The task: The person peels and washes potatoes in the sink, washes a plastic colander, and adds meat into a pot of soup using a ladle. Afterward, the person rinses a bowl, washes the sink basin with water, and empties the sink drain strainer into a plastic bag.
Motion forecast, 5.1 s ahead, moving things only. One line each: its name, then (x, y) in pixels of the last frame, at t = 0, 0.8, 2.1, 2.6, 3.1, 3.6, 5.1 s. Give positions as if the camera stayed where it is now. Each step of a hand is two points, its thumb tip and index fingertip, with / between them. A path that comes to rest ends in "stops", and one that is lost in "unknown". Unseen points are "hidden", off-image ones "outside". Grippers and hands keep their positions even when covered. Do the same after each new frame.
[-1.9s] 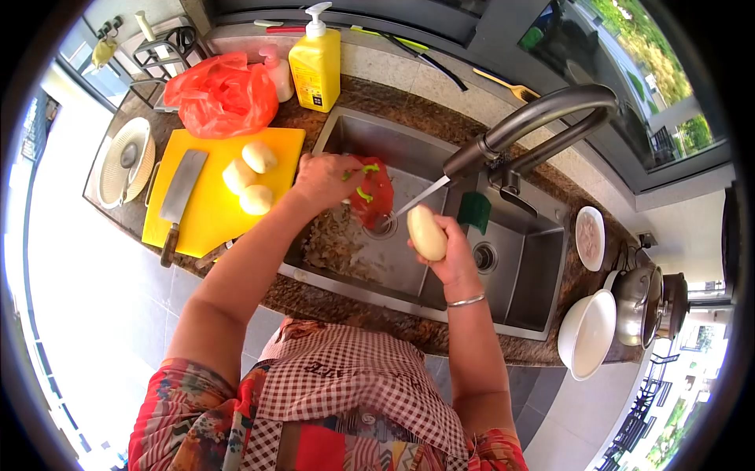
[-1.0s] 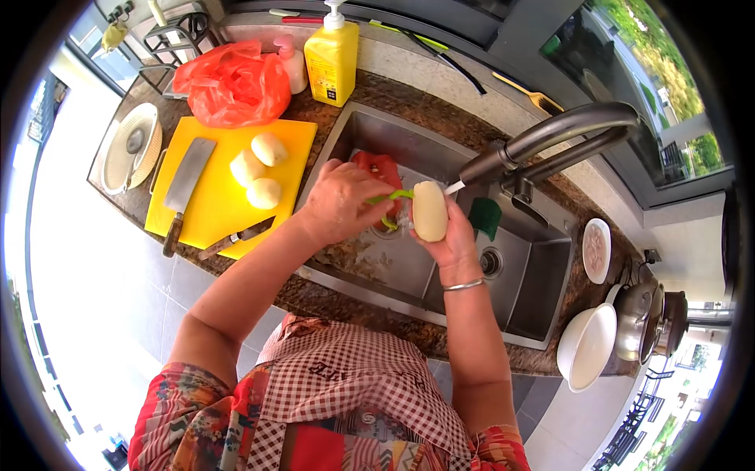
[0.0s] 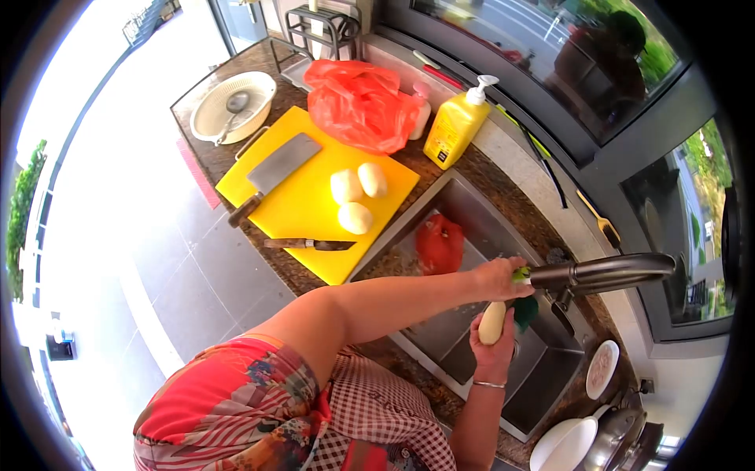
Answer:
long peeled potato: (492, 323) (521, 322) (431, 339) (421, 333) (424, 333) (426, 335) (433, 332)
green vegetable peeler: (519, 274) (414, 314) (280, 191) (211, 171) stops
cleaver with wooden handle: (277, 171) (277, 171) (277, 171) (277, 171) (273, 168) (243, 155) (248, 162)
left hand: (522, 287)/(526, 260) (394, 317)/(412, 301) (247, 195)/(249, 181) (222, 169)/(223, 155) (243, 200)/(247, 178) (258, 169)/(261, 153) (323, 230)/(311, 240)
right hand: (511, 310)/(497, 304) (531, 315)/(530, 307) (430, 323)/(449, 324) (420, 320)/(440, 323) (427, 323)/(445, 329) stops

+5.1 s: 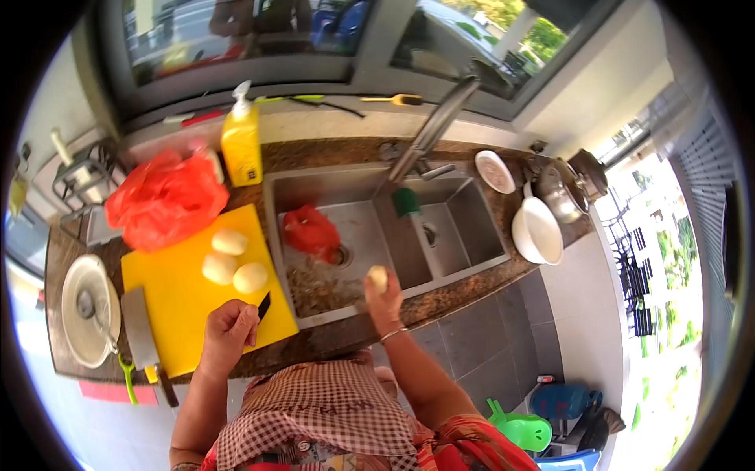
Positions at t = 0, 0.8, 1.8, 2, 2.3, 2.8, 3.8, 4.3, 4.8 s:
long peeled potato: (377, 279) (458, 173) (373, 208) (370, 205) (365, 215) (358, 218) (376, 241) (404, 236) (401, 228)
small oval peeled potato: (250, 278) (250, 278) (250, 278) (250, 278) (250, 278) (250, 278) (275, 276) (383, 206) (384, 204)
small paring knife: (260, 313) (260, 313) (260, 313) (260, 313) (260, 313) (250, 328) (179, 321) stops
left hand: (253, 308)/(255, 324) (370, 189)/(375, 203) (365, 275)/(359, 272) (356, 287)/(350, 291) (344, 309)/(340, 307) (248, 345)/(236, 332) (283, 286)/(268, 260) (387, 189)/(389, 194) (403, 212)/(383, 196)
right hand: (366, 278)/(380, 268) (451, 172)/(458, 165) (383, 186)/(371, 194) (376, 181)/(363, 189) (367, 194)/(358, 203) (352, 199)/(349, 211) (376, 223)/(367, 233) (413, 219)/(399, 224) (407, 206)/(393, 206)

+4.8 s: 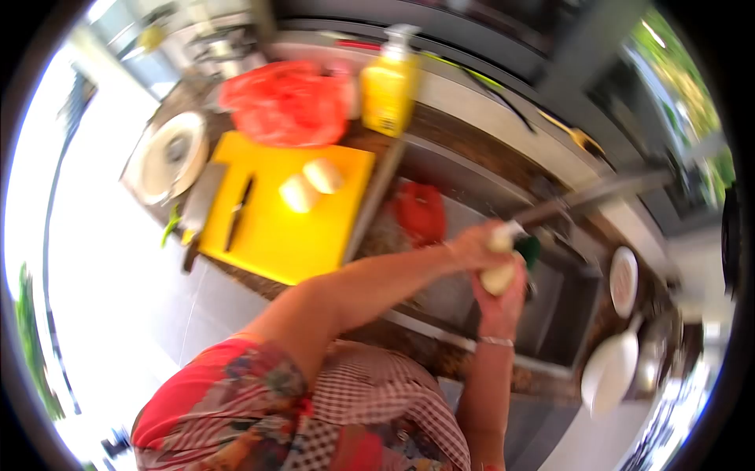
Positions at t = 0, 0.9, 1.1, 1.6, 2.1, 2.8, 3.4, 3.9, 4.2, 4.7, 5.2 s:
long peeled potato: (498, 277) (466, 264) (476, 270) (483, 284) (469, 276) (468, 281) (465, 290) (472, 307) (468, 311) (470, 300) (450, 303)
small oval peeled potato: (501, 239) (448, 228) (462, 231) (502, 246) (483, 234) (471, 244) (464, 259) (476, 278) (473, 283) (474, 273) hidden
thick peeled potato: (298, 193) (298, 193) (298, 193) (298, 193) (298, 193) (298, 193) (297, 201) (443, 250) (493, 246) (485, 240) hidden
left hand: (512, 262)/(506, 231) (450, 232)/(453, 223) (471, 243)/(459, 227) (501, 239)/(501, 229) (493, 248)/(499, 230) (461, 262)/(476, 239) (304, 212)/(288, 182) (442, 212)/(460, 227) (510, 237)/(505, 232) (501, 250)/(495, 227) (496, 279)/(505, 255)
right hand: (519, 259)/(507, 248) (484, 246)/(461, 236) (491, 254)/(472, 242) (510, 253)/(491, 246) (500, 244)/(477, 235) (500, 252)/(471, 230) (491, 262)/(469, 244) (501, 287)/(481, 272) (497, 291)/(480, 278) (504, 279)/(480, 267) (497, 270)/(457, 256)

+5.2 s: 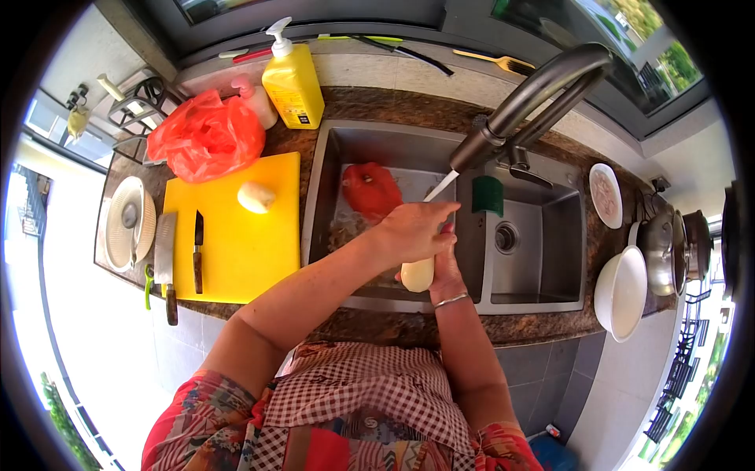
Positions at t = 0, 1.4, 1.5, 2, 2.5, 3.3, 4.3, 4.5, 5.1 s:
long peeled potato: (416, 273) (462, 292) stops
tapered peeled potato: (256, 197) (433, 198) (438, 196) (434, 203) (438, 204) (424, 210) (198, 203) stops
left hand: (451, 234)/(455, 207) (434, 173)/(442, 177) (442, 174)/(450, 180) (434, 171)/(448, 186) (453, 196)/(448, 192) (433, 194)/(434, 192) (336, 192)/(350, 200) (415, 193)/(424, 198) (313, 187)/(311, 199)
right hand: (454, 224)/(408, 223) (504, 254)/(467, 239) (506, 258)/(469, 241) (506, 260)/(469, 242) (507, 260)/(469, 242) (498, 258)/(464, 239) stops

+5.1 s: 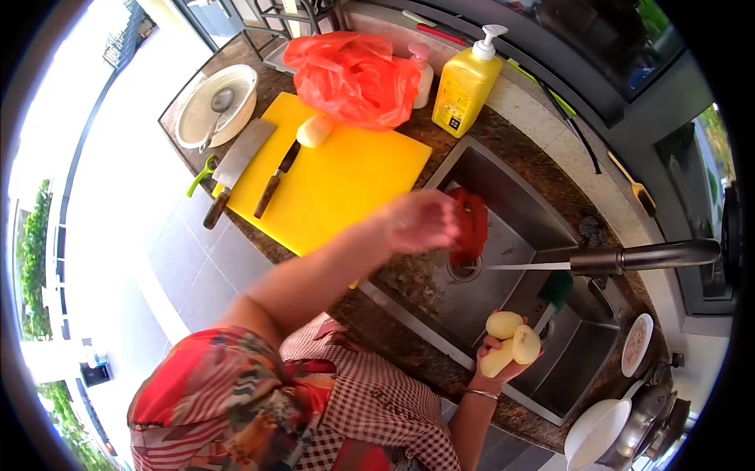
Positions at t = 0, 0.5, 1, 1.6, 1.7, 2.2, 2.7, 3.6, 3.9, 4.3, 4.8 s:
long peeled potato: (497, 359) (498, 357) (499, 356) (498, 356) (499, 355) (500, 355) (499, 353) (497, 350) (495, 350) (496, 349) (482, 346)
small oval peeled potato: (504, 324) (498, 321) (495, 320) (495, 319) (495, 319) (488, 317) (486, 322) (483, 323) (482, 326) (481, 321) (457, 313)
thick peeled potato: (526, 344) (527, 341) (527, 340) (526, 339) (526, 338) (528, 336) (526, 336) (523, 331) (523, 332) (522, 330) (511, 320)
left hand: (446, 198)/(440, 208) (312, 209)/(306, 182) (347, 180)/(344, 150) (368, 147)/(366, 125) (410, 169)/(410, 147) (415, 173)/(418, 143) (413, 197)/(421, 168) unknown
right hand: (544, 348)/(528, 316) (542, 344)/(525, 312) (540, 342)/(524, 311) (541, 341)/(523, 311) (541, 342)/(523, 311) (537, 340)/(520, 312) (538, 341)/(521, 314) (538, 339)/(516, 312) (538, 340)/(516, 313) (538, 338)/(515, 314) (531, 324)/(499, 295)

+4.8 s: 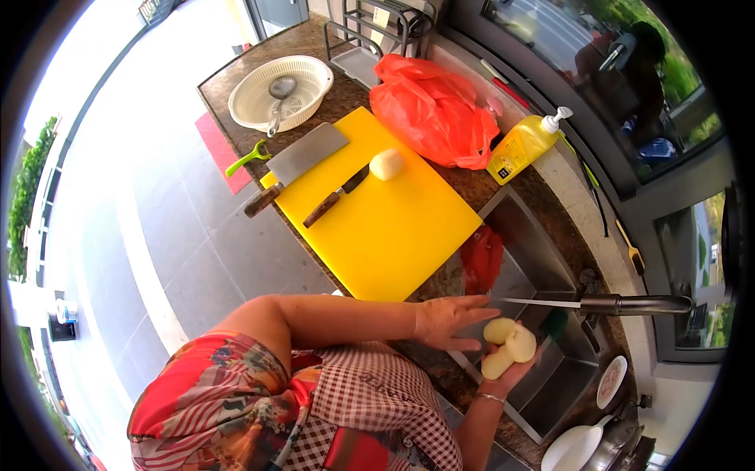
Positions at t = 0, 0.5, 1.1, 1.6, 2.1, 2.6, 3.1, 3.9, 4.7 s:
long peeled potato: (497, 363) (414, 268) (410, 229) (419, 215) (420, 207) stops
small oval peeled potato: (499, 331) (448, 286) (366, 216) (366, 218) (351, 219) stops
thick peeled potato: (521, 344) (412, 213) (382, 188) (402, 190) stops
metal ladle: (278, 101) (278, 101) (278, 101) (278, 101) (278, 101) (225, 94) (158, 172) (418, 125) (525, 183)
white plastic colander: (281, 94) (281, 94) (281, 94) (281, 94) (281, 94) (281, 94) (256, 84) (522, 308) (528, 310)
left hand: (473, 348)/(499, 311) (407, 230)/(406, 192) (353, 189)/(364, 171) (357, 210)/(360, 184) (263, 111)/(279, 127) (214, 163)/(217, 160) (174, 227)/(178, 241) (411, 259)/(406, 266) (516, 280)/(507, 285)
right hand: (543, 347)/(520, 322) (419, 217)/(401, 218) (411, 185)/(410, 190) (402, 192)/(445, 182) (395, 195)/(435, 181) (302, 111)/(325, 118) (277, 106)/(278, 107) (516, 363)/(516, 355) (531, 359)/(533, 347)

